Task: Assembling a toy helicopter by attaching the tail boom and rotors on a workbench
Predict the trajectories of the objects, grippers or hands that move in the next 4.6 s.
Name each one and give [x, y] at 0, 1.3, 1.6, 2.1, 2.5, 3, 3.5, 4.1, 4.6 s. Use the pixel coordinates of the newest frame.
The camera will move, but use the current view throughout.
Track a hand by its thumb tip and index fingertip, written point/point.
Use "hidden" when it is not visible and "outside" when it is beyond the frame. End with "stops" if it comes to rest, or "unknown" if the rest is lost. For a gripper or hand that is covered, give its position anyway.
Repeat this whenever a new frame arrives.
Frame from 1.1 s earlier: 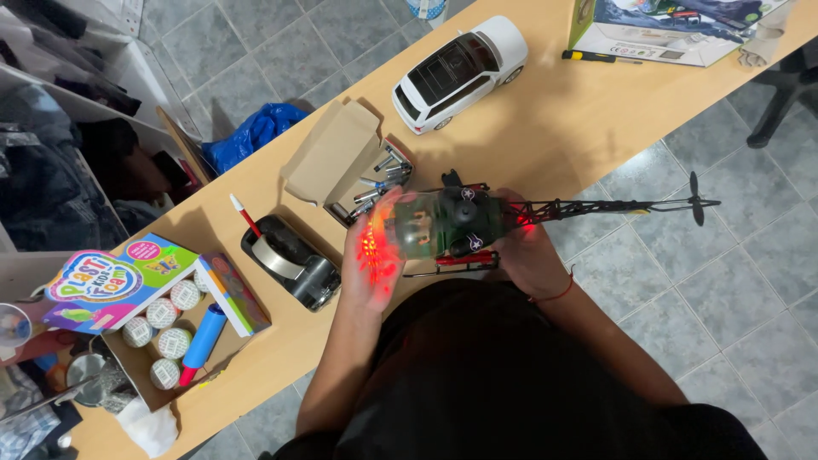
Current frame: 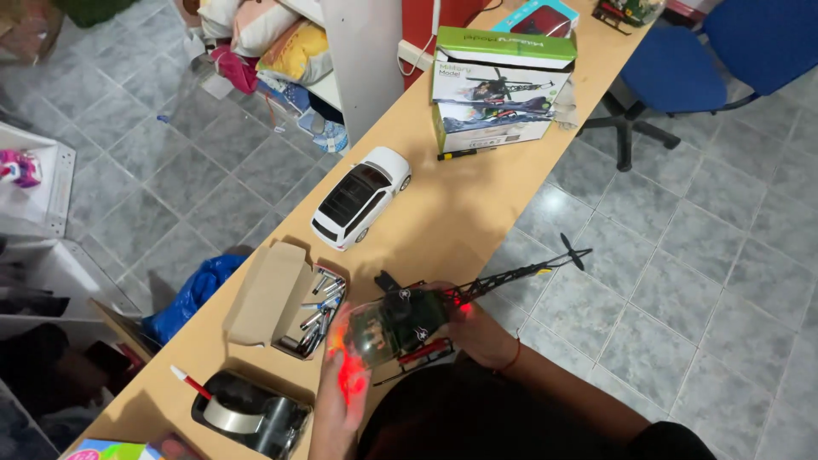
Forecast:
green toy helicopter: [415, 318] [453, 295] [466, 269] [452, 249] [473, 243] [457, 252] [514, 257] [499, 273] [521, 264]
left hand: [343, 351]/[350, 306] [418, 361]/[384, 284] [440, 321]/[402, 279] [419, 284]/[391, 269] [428, 276]/[409, 262] [428, 282]/[408, 279] [444, 292]/[468, 278] [432, 258]/[444, 235] [467, 292]/[446, 227]
right hand: [436, 338]/[425, 291] [460, 295]/[456, 285] [488, 265]/[479, 230] [571, 218]/[545, 202] [561, 225]/[547, 211] [575, 220]/[569, 216] [598, 235]/[586, 219] [560, 282]/[564, 267] [577, 261]/[556, 240]

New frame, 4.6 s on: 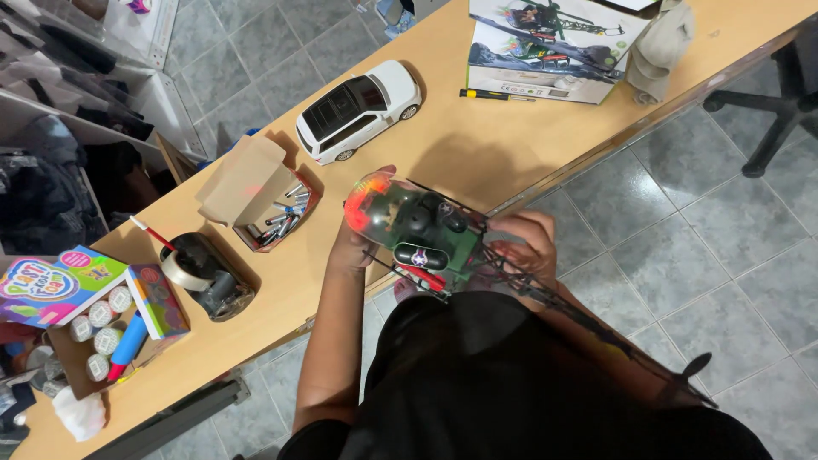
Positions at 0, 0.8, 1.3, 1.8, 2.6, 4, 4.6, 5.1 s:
green toy helicopter: [437, 239] [473, 212] [461, 197] [448, 194] [437, 209] [402, 205] [395, 210] [385, 210]
left hand: [352, 246]/[389, 171] [415, 262]/[379, 175] [425, 248]/[372, 177] [415, 240]/[369, 187] [395, 252]/[368, 193] [354, 239]/[337, 185] [352, 225]/[353, 210] [344, 222]/[374, 235]
right hand: [496, 261]/[493, 229] [495, 205]/[491, 198] [478, 214]/[472, 199] [481, 203]/[472, 179] [465, 207]/[461, 182] [451, 217]/[444, 211] [444, 218]/[430, 220] [407, 231]/[404, 230]

